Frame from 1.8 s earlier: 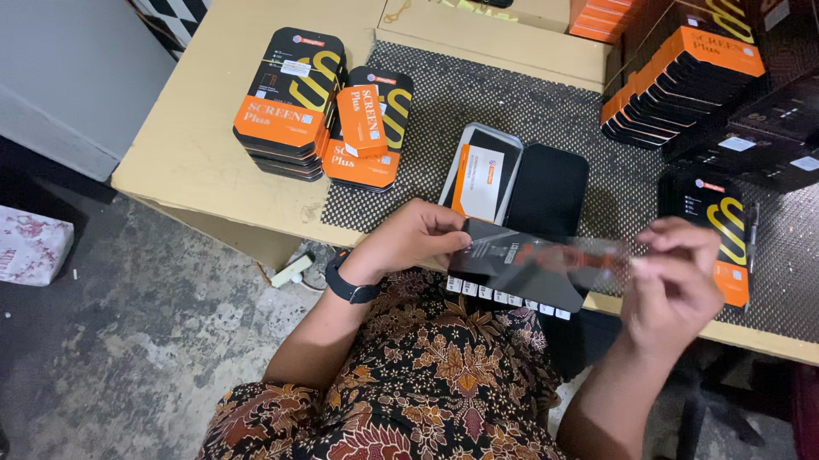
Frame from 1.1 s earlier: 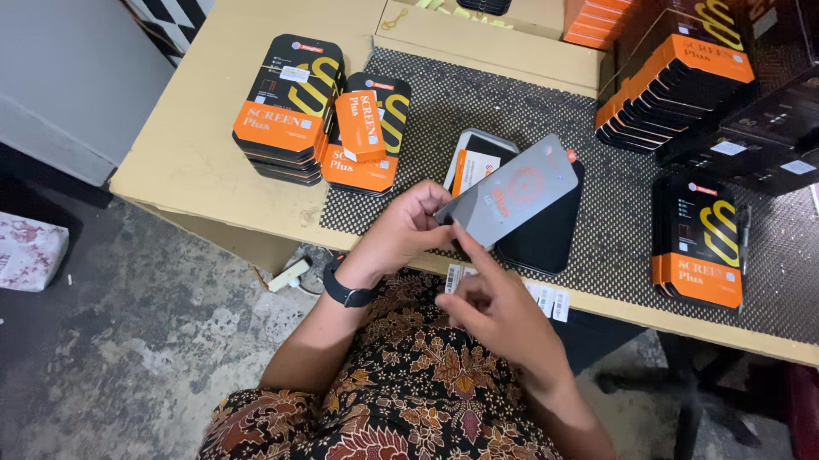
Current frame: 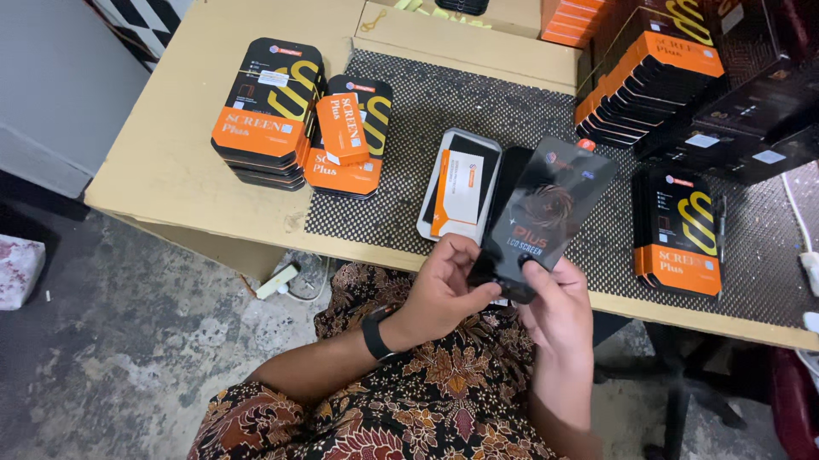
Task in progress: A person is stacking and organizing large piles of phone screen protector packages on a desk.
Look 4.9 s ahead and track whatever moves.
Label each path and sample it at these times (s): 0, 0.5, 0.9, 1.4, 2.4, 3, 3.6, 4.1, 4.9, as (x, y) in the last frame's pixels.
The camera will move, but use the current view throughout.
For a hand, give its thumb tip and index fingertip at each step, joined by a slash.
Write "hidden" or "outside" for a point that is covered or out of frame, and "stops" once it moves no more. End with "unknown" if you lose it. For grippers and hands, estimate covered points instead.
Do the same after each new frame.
phone LCD screen with orange backing film: (543, 217) (543, 229) (512, 252) (550, 222) (497, 183) (482, 185) (474, 165) (491, 178) (514, 194)
left hand: (497, 292)/(479, 263) (491, 294)/(475, 272) (481, 244)/(487, 199) (497, 249)/(500, 192) (479, 276)/(516, 207) (464, 283)/(490, 202) (463, 252)/(482, 181) (493, 262)/(506, 210) (501, 285)/(511, 223)
right hand: (531, 275)/(524, 263) (561, 281)/(526, 270) (514, 304)/(504, 285) (527, 281)/(528, 261) (497, 297)/(492, 285) (482, 327)/(481, 319) (473, 334)/(484, 310) (487, 331)/(488, 303) (570, 283)/(573, 246)

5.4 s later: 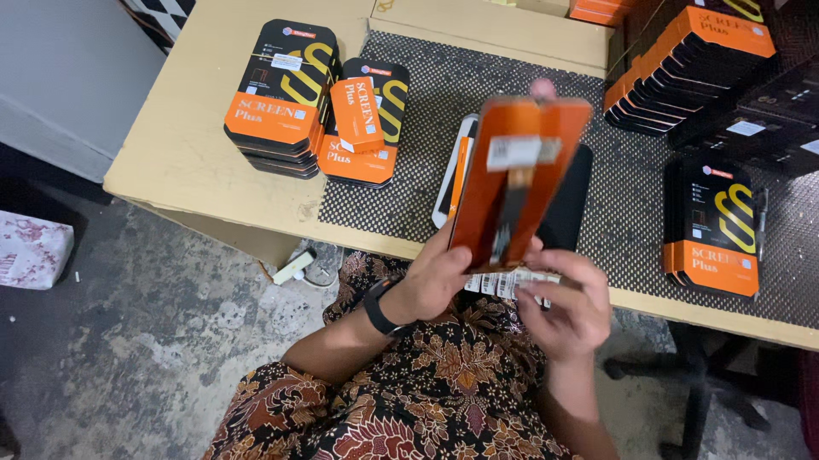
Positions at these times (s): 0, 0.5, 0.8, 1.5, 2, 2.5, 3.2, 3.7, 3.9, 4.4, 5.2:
phone LCD screen with orange backing film: (514, 183) (501, 184) (500, 186) (521, 204) (523, 266) (413, 195) (485, 214) (481, 211) (481, 208) (489, 210) (450, 201)
small white barcode sticker: hidden hidden hidden hidden hidden (566, 296) (487, 248) (493, 237) (493, 236) (501, 237) hidden
left hand: (479, 260)/(513, 215) (490, 306)/(507, 215) (485, 305)/(503, 215) (461, 244)/(510, 215) (470, 316)/(534, 243) (406, 212)/(446, 180) (488, 222)/(502, 219) (485, 213)/(495, 227) (485, 210)/(493, 217) (487, 218)/(503, 217) (454, 220)/(479, 187)
right hand: (515, 296)/(526, 295) (508, 305)/(513, 303) (516, 297)/(523, 301) (544, 302)/(533, 296) (600, 313)/(589, 267) (607, 369)/(577, 321) (480, 262)/(490, 255) (475, 236)/(485, 234) (473, 239)/(489, 237) (484, 239)/(518, 233) (514, 315)/(525, 264)

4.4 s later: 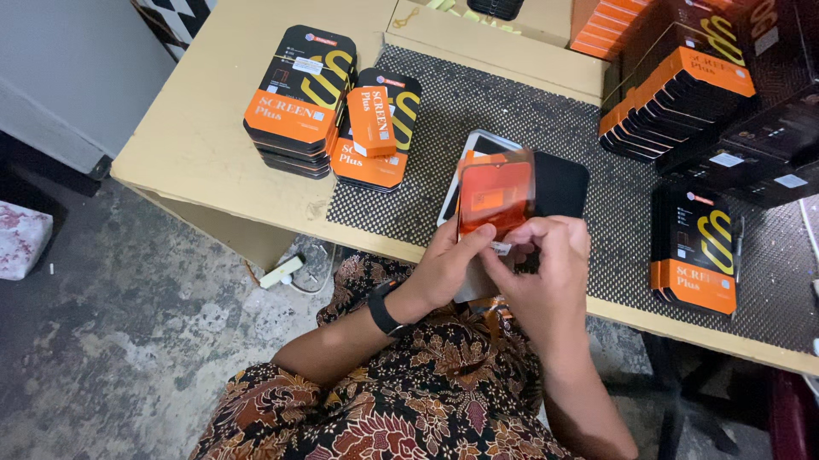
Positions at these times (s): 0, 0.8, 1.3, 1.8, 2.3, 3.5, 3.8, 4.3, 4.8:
phone LCD screen with orange backing film: (493, 220) (455, 209) (549, 216) (579, 214) (557, 199) (540, 213) (545, 211) (554, 173) (554, 173)
black tin case with yellow S lid: (558, 189) (558, 189) (558, 189) (558, 189) (558, 189) (558, 189) (558, 189) (558, 189) (578, 200)
white and orange card: (471, 158) (471, 158) (471, 158) (471, 158) (471, 158) (471, 158) (528, 180) (578, 213) (584, 210)
left hand: (491, 227)/(506, 227) (459, 227)/(483, 198) (541, 281)/(549, 190) (575, 210)/(581, 151) (553, 190)/(565, 154) (537, 211)/(536, 171) (471, 248)/(480, 219) (534, 279)/(540, 261) (491, 269)/(492, 216)
right hand: (486, 247)/(519, 243) (510, 322)/(524, 273) (509, 322)/(542, 270) (576, 282)/(582, 236) (534, 273)/(568, 223) (527, 275)/(545, 242) (528, 278)/(546, 242) (526, 283)/(548, 235) (552, 263)/(548, 232)

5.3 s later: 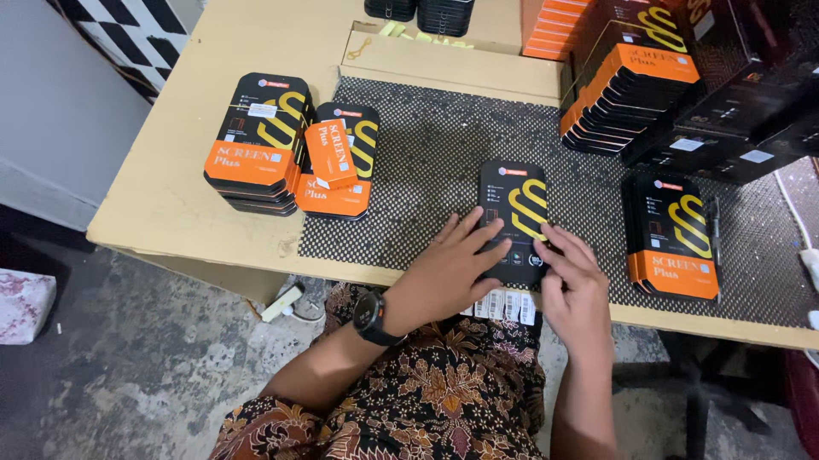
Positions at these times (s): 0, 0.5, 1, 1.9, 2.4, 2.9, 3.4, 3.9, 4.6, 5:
black tin case with yellow S lid: (513, 222) (522, 220) (513, 225) (679, 252) (626, 269) (580, 283) (566, 304) (589, 305) (582, 240) (688, 214)
orange Screen Plus sleeve: (331, 153) (331, 153) (331, 153) (324, 143) (376, 177) (482, 307) (479, 309) (507, 293) (551, 298) (686, 275)
left hand: (499, 288)/(509, 251) (500, 283)/(509, 248) (496, 286)/(500, 232) (373, 196)/(370, 173) (401, 218)/(389, 162) (507, 341)/(500, 247) (513, 345)/(492, 253) (545, 359)/(524, 246) (543, 315)/(546, 258) (473, 288)/(490, 250)
right hand: (558, 273)/(534, 247) (531, 251)/(540, 211) (527, 249)/(540, 214) (692, 276)/(715, 232) unknown

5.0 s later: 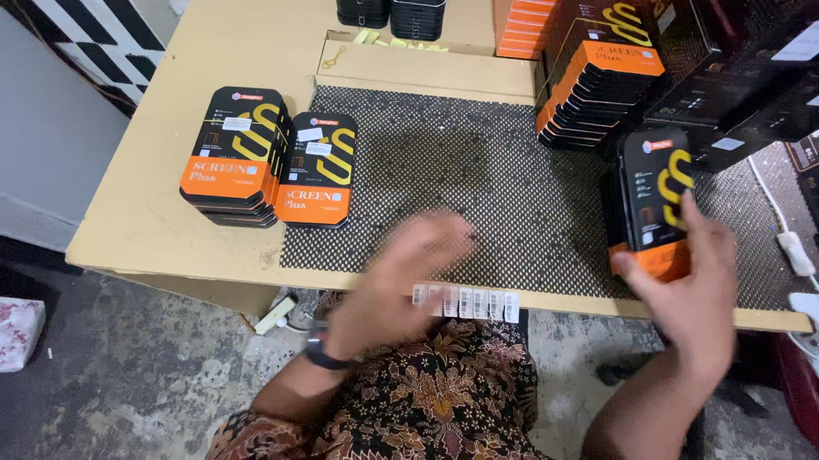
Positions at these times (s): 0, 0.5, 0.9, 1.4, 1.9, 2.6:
black tin case with yellow S lid: (657, 202) (648, 212) (655, 219) stops
black and orange Screen Plus package with white labels: (317, 167) (317, 167) (315, 174) (332, 198) (344, 202) (531, 294)
left hand: (450, 286)/(464, 248) (362, 244)/(356, 211) (340, 243)/(350, 214) (367, 254)/(348, 244) (360, 252)/(338, 234) (488, 350)/(492, 321)
right hand: (618, 267)/(688, 202) (621, 246)/(676, 217) (576, 271)/(597, 232) (551, 302)/(549, 279) (545, 296)/(540, 283) (547, 314)/(532, 299)

